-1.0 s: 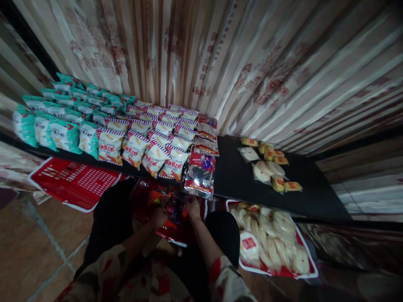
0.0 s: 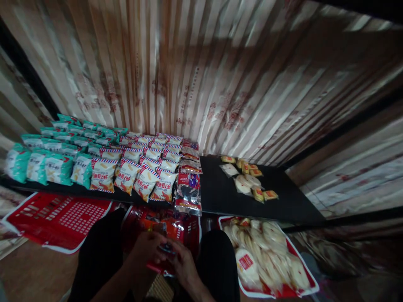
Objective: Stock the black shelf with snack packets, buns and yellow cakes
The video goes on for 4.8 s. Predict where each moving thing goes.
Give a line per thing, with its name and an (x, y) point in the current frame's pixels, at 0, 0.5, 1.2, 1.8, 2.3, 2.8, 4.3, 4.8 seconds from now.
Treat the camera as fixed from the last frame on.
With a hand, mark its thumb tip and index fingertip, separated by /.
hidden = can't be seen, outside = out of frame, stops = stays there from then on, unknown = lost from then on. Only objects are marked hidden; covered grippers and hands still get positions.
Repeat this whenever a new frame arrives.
red and silver foil snack packet: (166, 248) (201, 223) (202, 163) (194, 159) (192, 158) stops
right hand: (169, 254)/(162, 242) (206, 215)/(198, 213) (207, 159)/(206, 161) (200, 155)/(198, 153) (194, 153)/(193, 152) (184, 155)/(187, 149) (182, 218)/(180, 216) (174, 225)/(171, 225)

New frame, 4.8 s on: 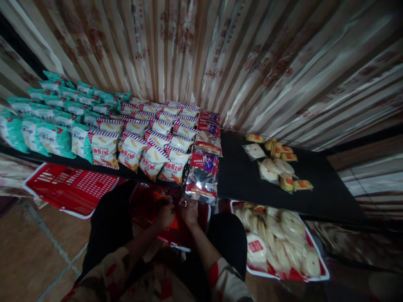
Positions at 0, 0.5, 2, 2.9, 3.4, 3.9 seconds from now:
red and silver foil snack packet: (181, 204) (170, 231) (211, 159) (207, 153) (206, 155) (204, 156)
right hand: (183, 203)/(180, 203) (180, 228)/(178, 226) (221, 156)/(227, 145) (219, 149)/(220, 140) (210, 150)/(216, 141) (204, 150)/(209, 140)

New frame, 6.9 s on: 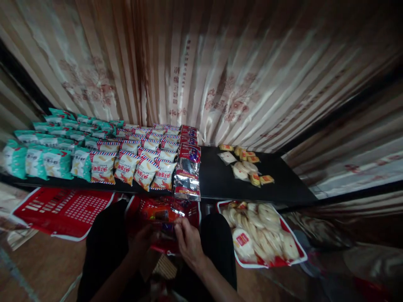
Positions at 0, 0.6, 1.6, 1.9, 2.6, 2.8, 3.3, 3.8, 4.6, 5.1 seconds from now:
red and silver foil snack packet: (166, 225) (205, 214) (218, 201) (220, 189) (191, 159) (189, 160) (187, 163) stops
left hand: (161, 228)/(161, 226) (188, 216)/(191, 218) (195, 203)/(196, 185) (192, 206)/(196, 189) stops
right hand: (178, 226)/(173, 229) (210, 219)/(208, 212) (226, 204)/(221, 204) (230, 193)/(226, 193) (196, 159)/(198, 158) (195, 159)/(202, 152) (193, 161)/(197, 153) (178, 155)/(182, 145) (177, 156)/(181, 148) (177, 154)/(181, 144)

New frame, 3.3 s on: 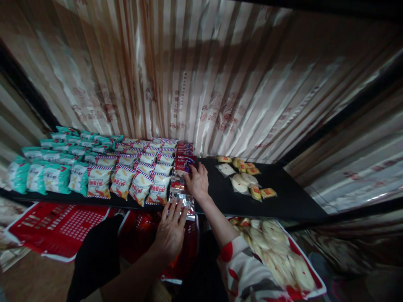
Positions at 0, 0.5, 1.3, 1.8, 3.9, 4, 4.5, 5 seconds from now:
red and silver foil snack packet: hidden hidden hidden hidden (164, 225) (161, 230) (159, 249) (191, 235)
left hand: (184, 226)/(188, 208) (184, 225)/(189, 208) (184, 224)/(188, 208) (184, 223)/(188, 206) (167, 226)/(166, 220) (163, 233)/(162, 225) (149, 265)/(151, 256) (177, 243)/(178, 241)
right hand: (186, 174)/(191, 165) (172, 168)/(177, 158) (171, 169)/(175, 160) (171, 166)/(176, 157) (168, 227)/(167, 231) (168, 233)/(167, 237) (170, 246)/(174, 251) (197, 243)/(201, 237)

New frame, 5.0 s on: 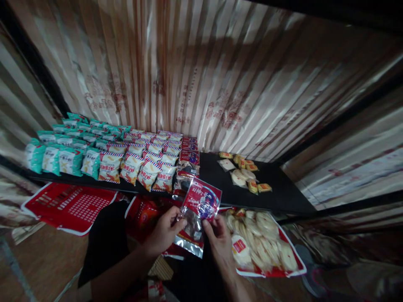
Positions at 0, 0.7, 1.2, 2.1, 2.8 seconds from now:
red and silver foil snack packet: (197, 215) (212, 199) (204, 198) (210, 174) hidden
left hand: (186, 220)/(186, 220) (199, 213)/(197, 201) (190, 206)/(191, 201) (196, 208)/(197, 184) (198, 207)/(198, 181)
right hand: (203, 221)/(205, 218) (215, 202)/(217, 201) (211, 200)/(212, 195) (216, 175)/(217, 175) unknown

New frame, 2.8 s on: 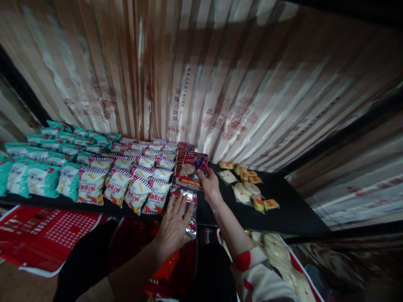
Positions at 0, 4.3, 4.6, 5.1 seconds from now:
red and silver foil snack packet: hidden (143, 266) (153, 279) (182, 280)
left hand: (196, 237)/(194, 203) (141, 275)/(140, 267) outside/(149, 286) outside/(168, 297)

